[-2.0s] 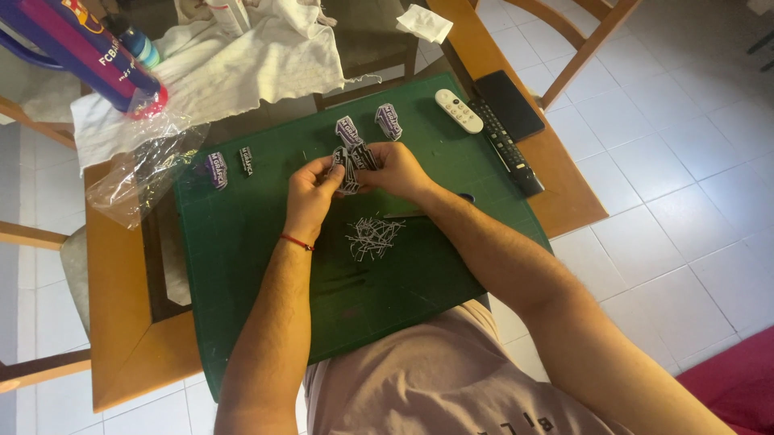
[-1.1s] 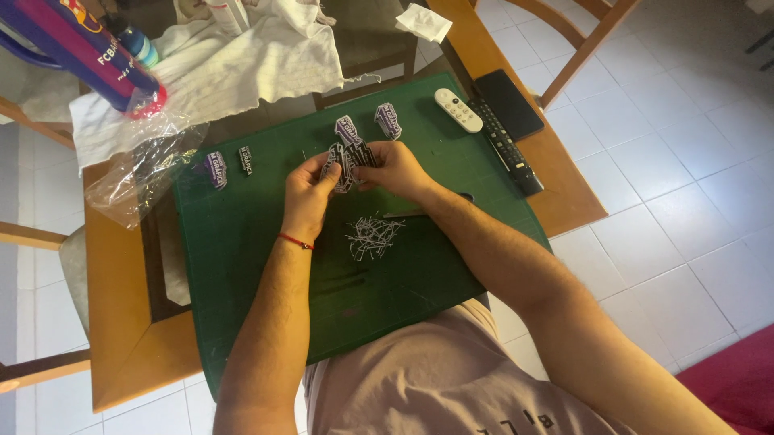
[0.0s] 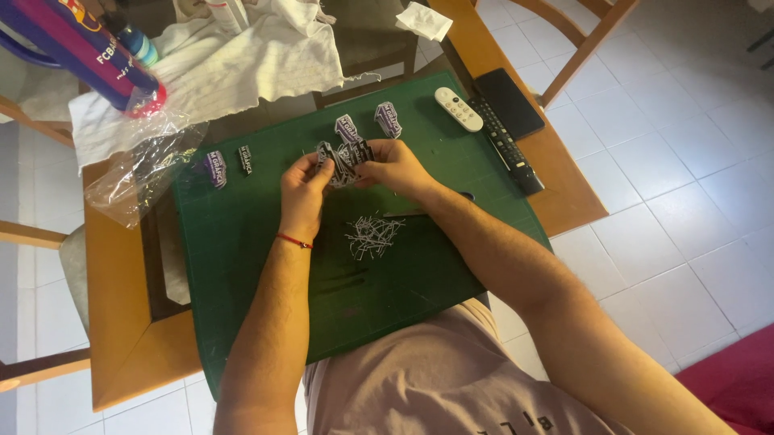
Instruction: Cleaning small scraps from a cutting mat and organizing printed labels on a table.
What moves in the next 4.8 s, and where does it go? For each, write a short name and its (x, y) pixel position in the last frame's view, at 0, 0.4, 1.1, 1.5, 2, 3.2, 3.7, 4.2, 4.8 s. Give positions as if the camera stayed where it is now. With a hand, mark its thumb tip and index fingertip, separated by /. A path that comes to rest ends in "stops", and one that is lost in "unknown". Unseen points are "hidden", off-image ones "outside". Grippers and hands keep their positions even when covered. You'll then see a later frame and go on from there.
left hand: (335, 158)/(334, 153) (334, 156)/(332, 148) (344, 162)/(339, 149) (346, 160)/(341, 148) (338, 156)/(332, 145) (341, 163)/(338, 156) (339, 162)/(337, 153) (339, 165)/(341, 156) (352, 172)/(337, 149)

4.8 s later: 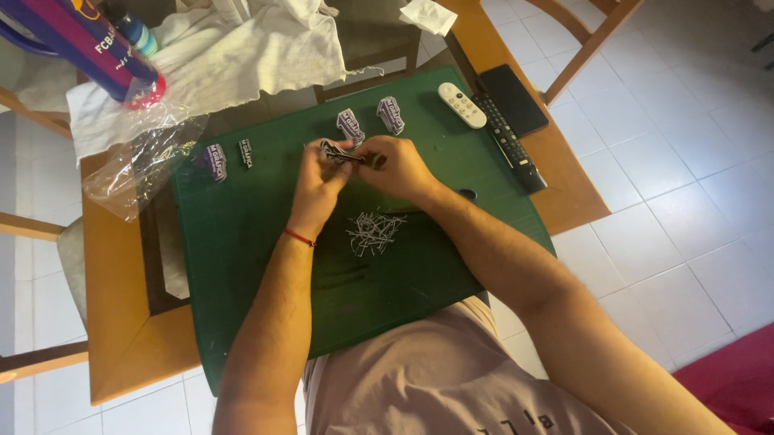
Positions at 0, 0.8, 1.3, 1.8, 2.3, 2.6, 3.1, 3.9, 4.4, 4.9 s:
stack of black printed labels: (346, 155) (352, 171) (352, 171) (351, 169) (350, 172) (351, 171) (356, 171) stops
left hand: (354, 166)/(339, 142) (348, 185)/(342, 167) (350, 186)/(344, 166) (347, 181)/(337, 162) (348, 181)/(343, 170) (351, 182)/(346, 171) (354, 184)/(353, 166) (352, 179)/(356, 164) (346, 180)/(347, 173) (349, 182)/(354, 173)
right hand: (355, 169)/(353, 159) (361, 178)/(355, 159) (360, 178)/(353, 162) (361, 178)/(352, 161) (361, 178)/(359, 155) (364, 177)/(363, 158) stops

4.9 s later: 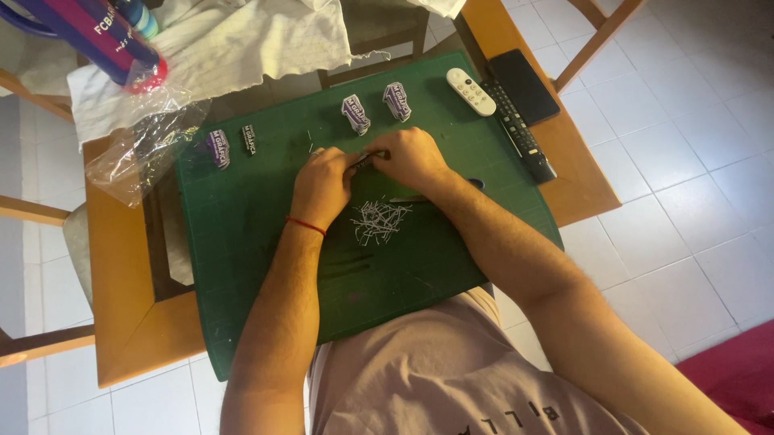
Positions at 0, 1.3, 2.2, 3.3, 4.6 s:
stack of black printed labels: (365, 158) (356, 157) (347, 142) (356, 161) (317, 129)
left hand: (354, 171)/(360, 163) (349, 164)/(346, 156) (340, 143)/(330, 130) (357, 162)/(357, 151) (319, 120)/(311, 113)
right hand: (375, 158)/(370, 152) (373, 156)/(371, 148) (363, 150)/(365, 142) (360, 159)/(356, 136) (364, 157)/(359, 143)

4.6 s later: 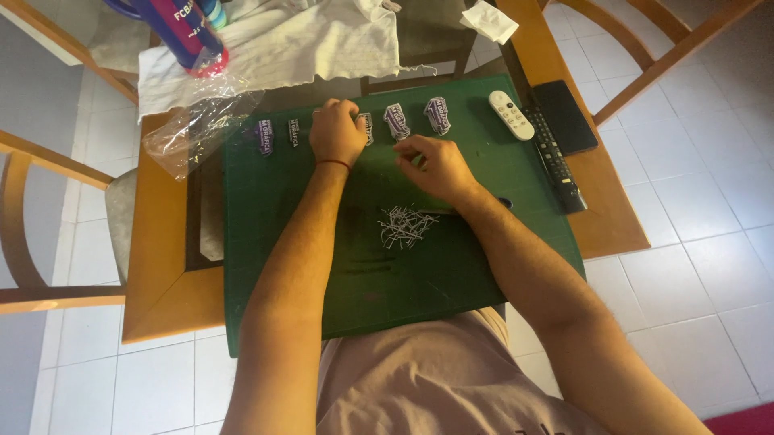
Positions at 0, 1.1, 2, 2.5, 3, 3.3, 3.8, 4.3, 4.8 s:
bunch of purple printed labels: (397, 121) (397, 121) (397, 121) (398, 122) (397, 122) (398, 124) (415, 127) (454, 130) (457, 127)
left hand: (361, 122)/(355, 114) (393, 115)/(391, 103) (395, 115)/(391, 99) (394, 119)/(389, 109) (391, 119)/(385, 111) (394, 123)/(387, 115) (406, 129)/(392, 127) (440, 176)/(424, 167) (413, 143)/(384, 107)
right hand: (400, 162)/(397, 148) (420, 138)/(419, 133) (419, 141)/(414, 136) (421, 139)/(416, 135) (420, 140)/(415, 135) (421, 134)/(418, 130) (430, 147)/(432, 93) (457, 124)/(443, 117) (454, 122)/(441, 122)

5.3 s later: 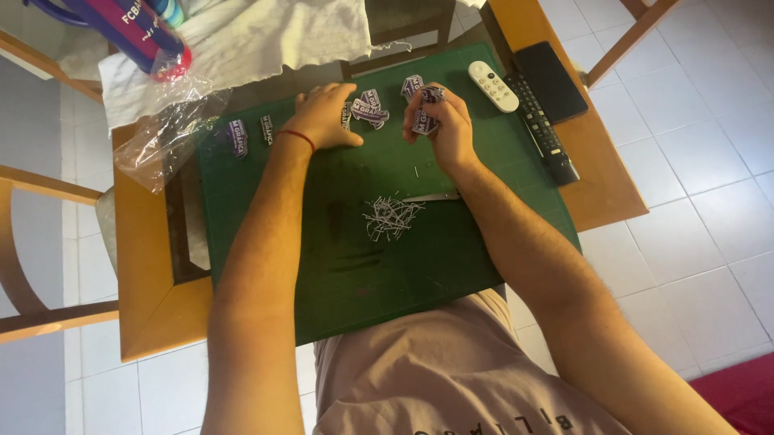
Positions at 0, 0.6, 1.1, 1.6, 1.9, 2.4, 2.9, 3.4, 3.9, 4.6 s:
bunch of purple printed labels: (427, 111) (423, 113) (423, 113) (408, 124) (393, 129) (387, 150) (385, 156) (378, 147) stops
left hand: (363, 146)/(357, 89) (360, 109)/(351, 104) (364, 94)/(363, 94) (370, 96)/(369, 83) (364, 97)/(358, 91) (382, 144)/(371, 137) (384, 147)/(370, 143) (346, 131)/(345, 134) (364, 139)/(361, 137) (372, 144)/(364, 144)
right hand: (426, 105)/(412, 105) (422, 110)/(410, 110) (421, 109)/(410, 111) (403, 118)/(386, 118) (385, 133)/(373, 122) (371, 155)/(371, 148) (367, 164)/(371, 154) (374, 148)/(374, 142) (370, 154)/(375, 147) (370, 155)/(372, 142)

